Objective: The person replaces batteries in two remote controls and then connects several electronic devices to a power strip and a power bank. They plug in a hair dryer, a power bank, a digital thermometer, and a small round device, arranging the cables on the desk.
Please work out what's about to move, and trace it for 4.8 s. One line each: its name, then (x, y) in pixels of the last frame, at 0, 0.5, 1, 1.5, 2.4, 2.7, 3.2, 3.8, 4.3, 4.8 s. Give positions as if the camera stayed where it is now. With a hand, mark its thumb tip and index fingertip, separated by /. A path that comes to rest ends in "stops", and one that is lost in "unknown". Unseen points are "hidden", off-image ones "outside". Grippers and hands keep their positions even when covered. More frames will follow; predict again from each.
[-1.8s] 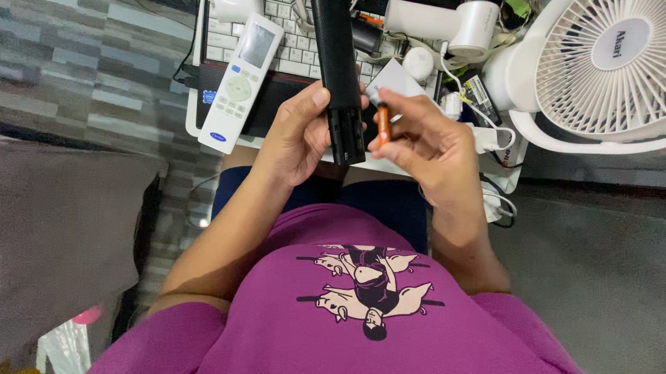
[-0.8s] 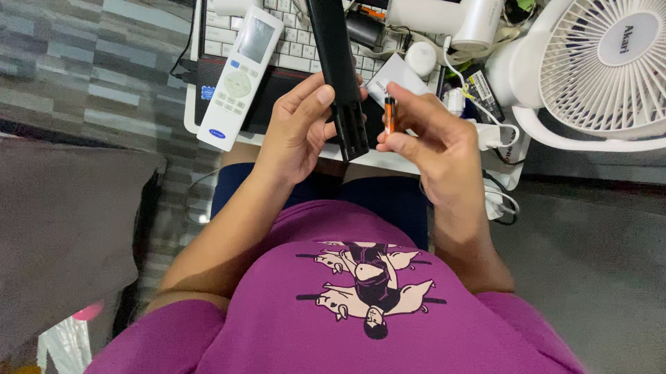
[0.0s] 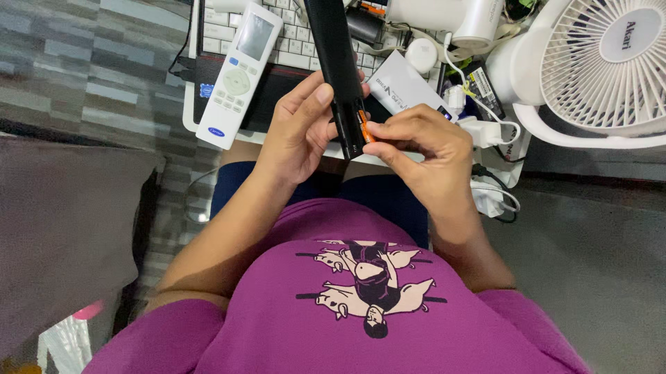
black TV remote: (339, 71) (340, 73) (314, 63) (303, 65) (328, 65) (336, 72) (343, 79) (350, 85) (348, 80) (336, 75)
orange battery: (365, 127) (363, 130) (346, 132) (338, 129) (355, 128) (359, 132) (363, 137) (366, 136) (368, 135) (362, 139)
orange battery: (375, 10) (375, 10) (375, 10) (383, 39) (397, 93) (407, 105) (384, 130) (371, 142) (358, 129) (347, 131)
left hand: (327, 88)/(351, 67) (323, 99)/(351, 66) (305, 97)/(329, 64) (298, 94)/(318, 66) (317, 92)/(343, 68) (322, 94)/(347, 73) (329, 99)/(354, 80) (338, 110)/(357, 88) (335, 104)/(358, 88) (324, 96)/(349, 79)
right hand: (369, 148)/(373, 127) (370, 143)/(376, 139) (380, 88)/(384, 71) (374, 11)/outside (398, 111)/(409, 66) (409, 118)/(415, 75) (391, 141)/(396, 125) (375, 148)/(375, 125) (353, 154)/(361, 111) (342, 171)/(346, 111)

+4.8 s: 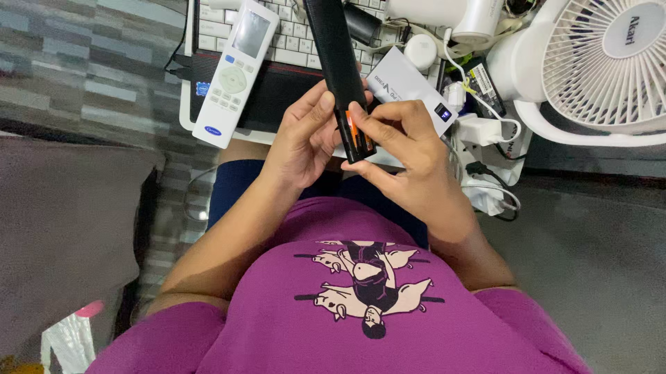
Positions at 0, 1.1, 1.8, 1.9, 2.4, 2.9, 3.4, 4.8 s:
black TV remote: (341, 73) (263, 46) (316, 70) (320, 68) (313, 69) (238, 44) (225, 40) (345, 56)
orange battery: (367, 137) (330, 110) (354, 104) (363, 112) (353, 101) (331, 108) (335, 110) hidden
orange battery: (354, 131) (314, 110) (340, 108) (347, 112) (343, 109) (317, 111) (322, 114) hidden
black battery cover: (362, 23) (362, 23) (362, 23) (362, 23) (362, 23) (372, 26) (395, 34) (367, 126)
left hand: (329, 94)/(354, 76) (275, 75)/(308, 46) (307, 81)/(345, 63) (312, 84)/(350, 66) (310, 84)/(346, 65) (282, 89)/(293, 51) (287, 93)/(297, 49) (345, 116)/(347, 65)
right hand: (347, 170)/(352, 109) (367, 48)/(369, 29) (359, 126)/(363, 109) (358, 123)/(362, 100) (344, 132)/(348, 116) (373, 45)/(379, 13) (392, 59)/(410, 24) (356, 151)/(375, 116)

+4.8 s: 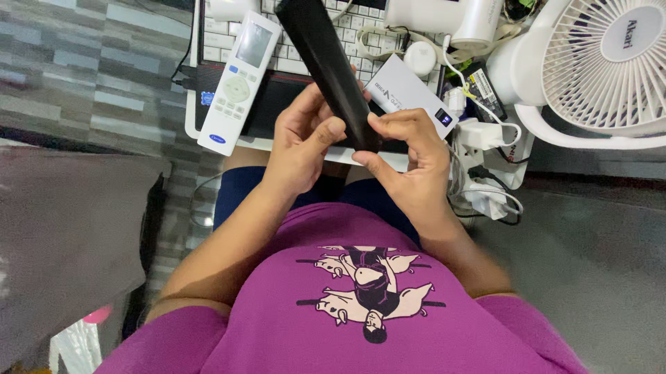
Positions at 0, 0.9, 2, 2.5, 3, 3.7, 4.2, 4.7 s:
black TV remote: (331, 73) (324, 96) (284, 87) (276, 77) stops
white air conditioner remote: (239, 84) (239, 84) (239, 84) (247, 80) (239, 80) (166, 76) (161, 71) (178, 69)
blue and silver battery: hidden hidden hidden hidden hidden outside outside (320, 11)
left hand: (343, 124)/(344, 74) (331, 171)/(317, 103) (293, 152)/(293, 101) (280, 115)/(244, 67) (266, 109)/(233, 65) (244, 116)/(230, 73) (235, 115)/(226, 73) (228, 100)/(236, 61)
right hand: (354, 158)/(372, 123) (337, 152)/(342, 111) (317, 143)/(318, 93) (332, 150)/(337, 94) (338, 132)/(344, 77) outside outside (332, 34)/(328, 6)

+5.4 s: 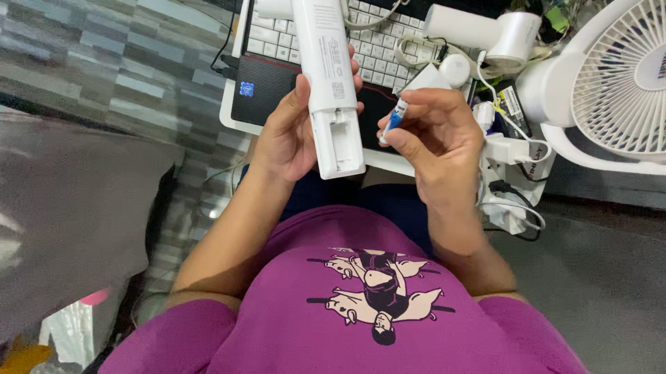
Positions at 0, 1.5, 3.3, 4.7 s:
white air conditioner remote: (330, 78) (328, 81) (249, 75) (317, 96)
blue and silver battery: (393, 122) (353, 145) (300, 129) (344, 167)
left hand: (296, 76)/(344, 50) (301, 82)/(334, 41) (236, 91)/(259, 53) (292, 103)/(319, 67)
right hand: (388, 133)/(407, 98) (361, 165)/(376, 140) outside (339, 156)/(348, 130)

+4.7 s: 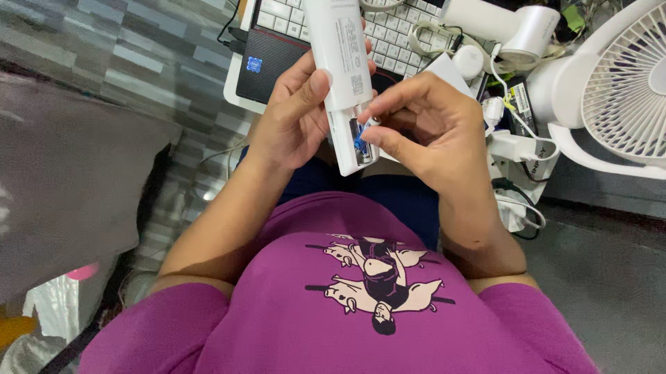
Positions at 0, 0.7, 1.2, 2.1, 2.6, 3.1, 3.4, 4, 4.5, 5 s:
white air conditioner remote: (344, 73) (333, 72) (324, 70) (302, 60) (256, 50) (235, 64) (233, 66) (237, 49) (288, 34) (298, 43)
blue and silver battery: (366, 149) (360, 141) (353, 132) (340, 117) (319, 121) (300, 124) (300, 125) (309, 117) hidden hidden
blue and silver battery: (364, 133) (350, 136) (343, 130) (332, 120) (306, 121) (294, 127) (294, 129) (303, 120) hidden hidden
white battery cover: outside outside outside outside outside outside outside outside (365, 117) (364, 114)
left hand: (321, 77)/(347, 42) (307, 71)/(338, 34) (296, 70)/(332, 34) (272, 70)/(306, 24) (240, 73)/(265, 27) (233, 91)/(255, 48) (233, 90)/(250, 42) (244, 84)/(253, 28) (315, 97)/(305, 13) (328, 107)/(313, 23)
right hand: (367, 134)/(378, 106) (342, 185)/(356, 116) (334, 175)/(337, 125) (344, 142)/(344, 141) (307, 144)/(295, 106) (333, 0)/outside (329, 13)/outside outside (361, 145)/(375, 95) (355, 146)/(371, 98)

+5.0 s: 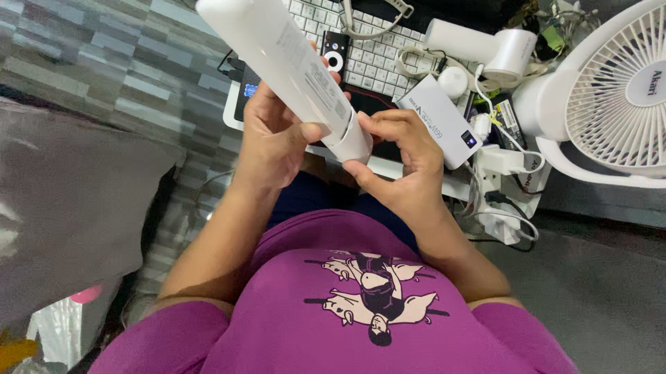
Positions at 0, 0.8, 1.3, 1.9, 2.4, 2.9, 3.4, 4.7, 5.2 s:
black TV remote: (334, 60) (334, 60) (334, 60) (334, 60) (308, 70) (315, 68) (317, 76) stops
white air conditioner remote: (291, 73) (296, 70) (289, 59) (284, 58) (286, 55) (292, 55) (290, 77) stops
black power plug with cord: (495, 196) (495, 196) (495, 196) (495, 196) (495, 196) (495, 196) (495, 196) (565, 242) (512, 213)
left hand: (320, 131)/(306, 52) (307, 104)/(283, 53) (301, 89)/(272, 51) (301, 126)/(255, 51) (295, 126)/(261, 61) (296, 117)/(273, 61) (301, 116)/(278, 53) (467, 204)/(489, 196) (463, 206)/(486, 197)
right hand: (348, 165)/(363, 121) (322, 167)/(337, 104) (337, 166)/(349, 113) (338, 157)/(346, 109) (315, 134)/(328, 85) (312, 128)/(323, 82) (318, 140)/(327, 87) (534, 220)/(538, 210) (496, 215)/(499, 197)

